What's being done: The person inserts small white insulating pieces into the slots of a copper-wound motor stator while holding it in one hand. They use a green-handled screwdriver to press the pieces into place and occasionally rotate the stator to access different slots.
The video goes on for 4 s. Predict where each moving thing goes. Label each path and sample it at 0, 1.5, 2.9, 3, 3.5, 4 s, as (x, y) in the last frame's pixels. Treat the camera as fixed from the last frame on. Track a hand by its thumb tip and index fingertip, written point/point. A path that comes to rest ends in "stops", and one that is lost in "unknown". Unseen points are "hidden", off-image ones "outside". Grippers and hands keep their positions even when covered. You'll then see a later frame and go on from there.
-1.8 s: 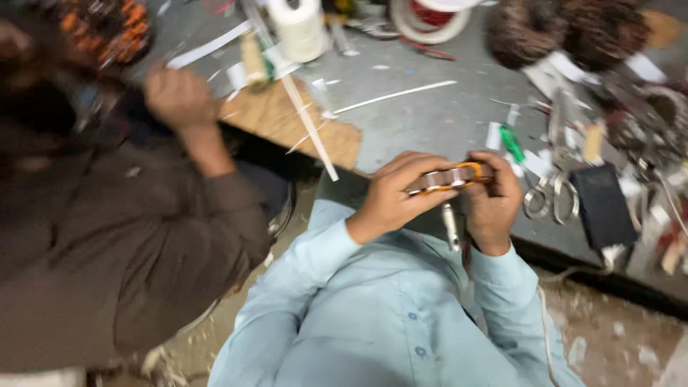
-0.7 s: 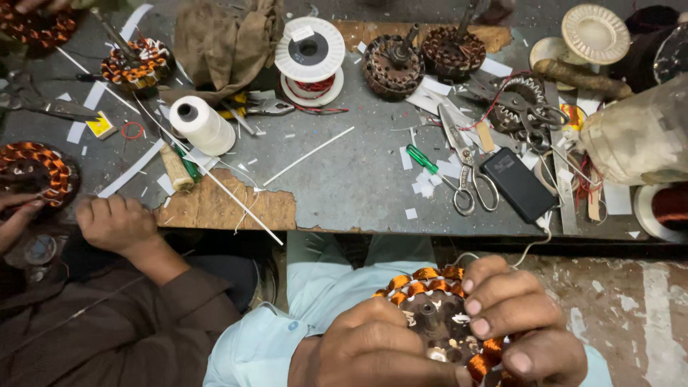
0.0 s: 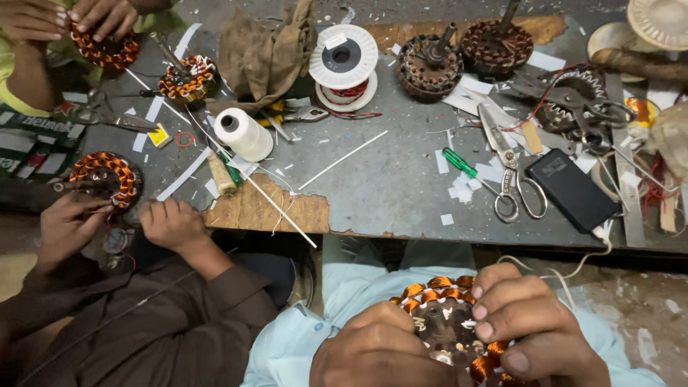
copper-wound stator with metal shaft: (449, 331) (443, 334) (376, 214) (366, 213) (377, 219) (383, 210)
small white insulating paper piece: hidden hidden (430, 236) (410, 225) (382, 198) (409, 233)
left hand: (445, 376)/(444, 361) (436, 383)/(444, 371) (379, 222)/(366, 200) (379, 226)/(352, 200) (376, 237)/(363, 196) (378, 230)/(378, 218)
right hand: (505, 374)/(512, 351) (535, 383)/(513, 361) (440, 244)/(448, 240) (419, 226)/(424, 220) (393, 202)/(389, 191) (418, 233)/(420, 235)

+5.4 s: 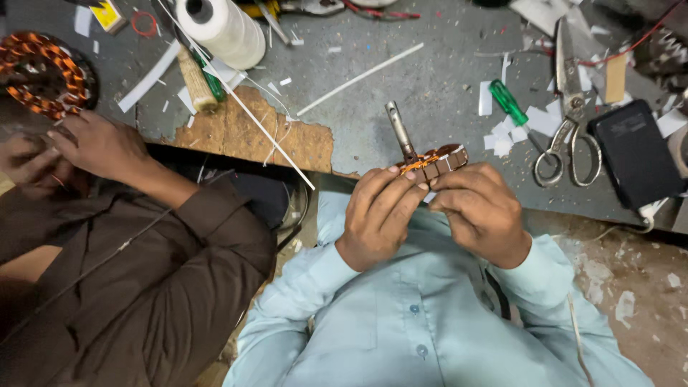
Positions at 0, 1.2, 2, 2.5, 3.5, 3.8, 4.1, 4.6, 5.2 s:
copper-wound stator with metal shaft: (428, 167) (418, 164) (416, 157) (419, 161) (415, 165) (411, 168) (411, 167) (416, 181) (413, 187)
small white insulating paper piece: (430, 197) (432, 176) (435, 173) (431, 177) (425, 176) (423, 180) (419, 181) (426, 192) (426, 202)
left hand: (407, 196)/(421, 183) (419, 187)/(409, 151) (419, 183)/(410, 143) (421, 187)/(413, 151) (416, 187)/(411, 152) (414, 189)/(410, 156) (414, 192)/(410, 156) (418, 209)/(416, 171) (418, 220)/(417, 186)
right hand: (438, 199)/(438, 200) (448, 182)/(445, 177) (445, 181)/(445, 173) (440, 189)/(439, 181) (430, 193)/(425, 176) (436, 200)/(422, 181) (433, 206)/(416, 185) (430, 202)/(431, 157) (433, 219)/(427, 178)

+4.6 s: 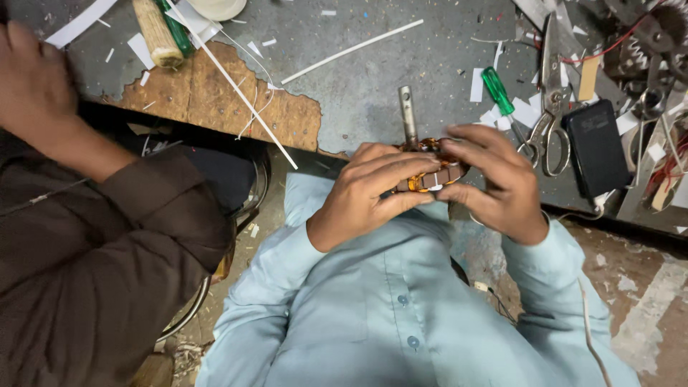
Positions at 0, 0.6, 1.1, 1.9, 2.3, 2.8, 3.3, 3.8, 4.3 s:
copper-wound stator with metal shaft: (426, 174) (420, 180) (419, 182) (416, 180) (434, 173) (428, 172) (438, 170) (441, 174) (444, 171)
large steel scissors: (552, 103) (552, 103) (552, 103) (552, 103) (552, 103) (552, 103) (552, 103) (552, 103) (577, 108)
small white insulating paper piece: (435, 187) (432, 197) (431, 194) (429, 196) (453, 181) hidden hidden hidden hidden
left hand: (424, 204)/(429, 164) (421, 215)/(427, 179) (421, 208)/(424, 175) (422, 206)/(421, 179) (426, 190)/(422, 152) (418, 179)/(424, 153) (438, 181)/(440, 150) (444, 187)/(445, 153) (442, 180)/(446, 152)
right hand: (438, 197)/(446, 150) (436, 215)/(435, 172) (435, 207)/(433, 169) (430, 205)/(431, 175) (459, 193)/(459, 161) (493, 179)/(506, 159) (470, 188)/(493, 164) (473, 193)/(493, 167) (544, 159)/(551, 143)

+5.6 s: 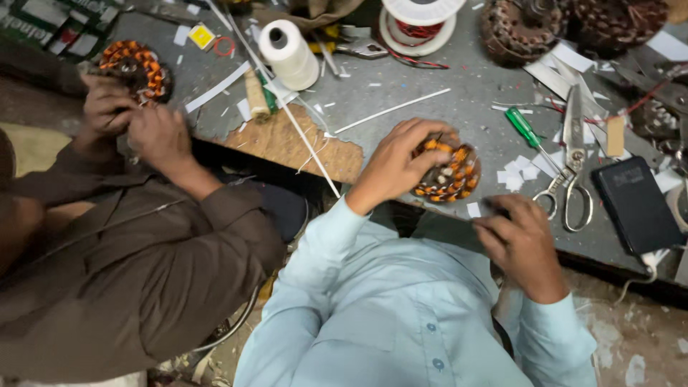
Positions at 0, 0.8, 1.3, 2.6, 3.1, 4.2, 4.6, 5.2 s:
copper-wound stator with metal shaft: (445, 170) (468, 172) (468, 172) (468, 172) (468, 172) (445, 193) stops
large steel scissors: (574, 160) (611, 194) (600, 220) (586, 213) (578, 185) stops
left hand: (446, 155)/(448, 129) (491, 223)/(510, 212) (514, 169)/(525, 153) (488, 255)/(498, 241) (469, 184)/(460, 127) (446, 204)/(455, 178) stops
right hand: (480, 227)/(481, 215) (577, 232)/(607, 221) (557, 267)/(563, 250) (579, 241)/(601, 227) (522, 231)/(521, 228) (478, 208)/(474, 200) (477, 207)/(475, 196) (479, 215)/(469, 200)

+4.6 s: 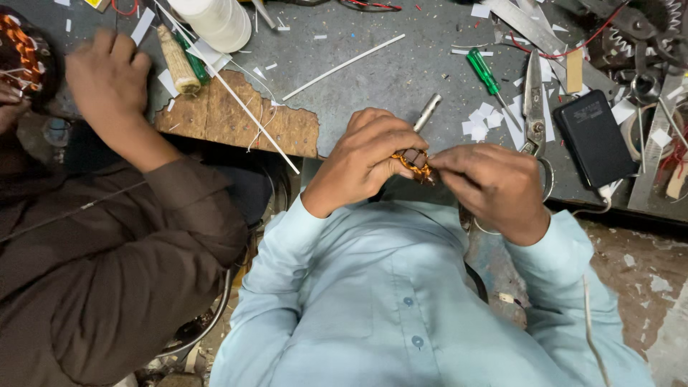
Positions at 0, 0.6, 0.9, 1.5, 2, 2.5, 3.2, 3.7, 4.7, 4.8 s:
small white insulating paper piece: (431, 164) (431, 159) (429, 158) (429, 155) (440, 162) (449, 167) (438, 168) (446, 174) (437, 175) (434, 178)
right hand: (442, 169)/(440, 159) (444, 178)/(434, 164) (438, 173)/(434, 163) (436, 176)/(436, 164) (452, 163)/(449, 155) (464, 173)/(458, 163) (452, 168)/(445, 163) (455, 168)/(447, 162) (446, 178)/(441, 177) (442, 184)/(438, 181)

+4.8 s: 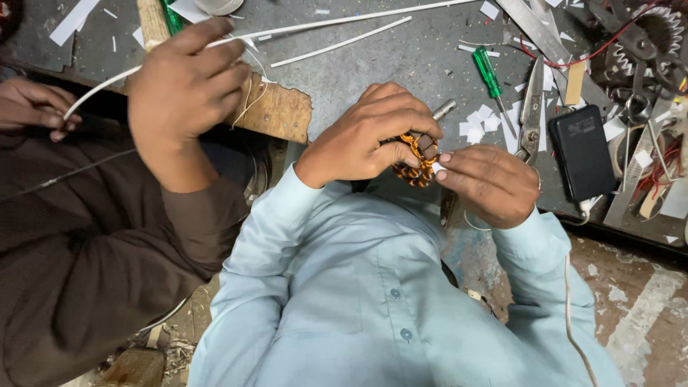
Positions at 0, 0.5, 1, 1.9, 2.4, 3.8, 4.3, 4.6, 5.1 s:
copper-wound stator with metal shaft: (414, 154) (412, 156) (413, 155) (422, 160) (415, 153) (413, 161) (415, 159) (421, 161) (427, 161)
small white insulating paper piece: (437, 168) (430, 165) (440, 158) (441, 162) (442, 159) (466, 143) (476, 153) (483, 167) (489, 162)
left hand: (418, 163)/(433, 136) (415, 166)/(430, 139) (414, 160)/(427, 133) (388, 144)/(375, 136) (416, 160)/(427, 131) (413, 174)/(429, 141) (418, 169)/(433, 140) (421, 167)/(435, 142) (427, 168)/(440, 140)
right hand: (444, 175)/(442, 171) (446, 183)/(435, 168) (461, 161)/(446, 161) (450, 174)/(441, 166) (452, 171)/(442, 162) (475, 146)/(475, 143) (488, 171)/(484, 156) (498, 175)/(500, 171) (504, 169)/(506, 160)

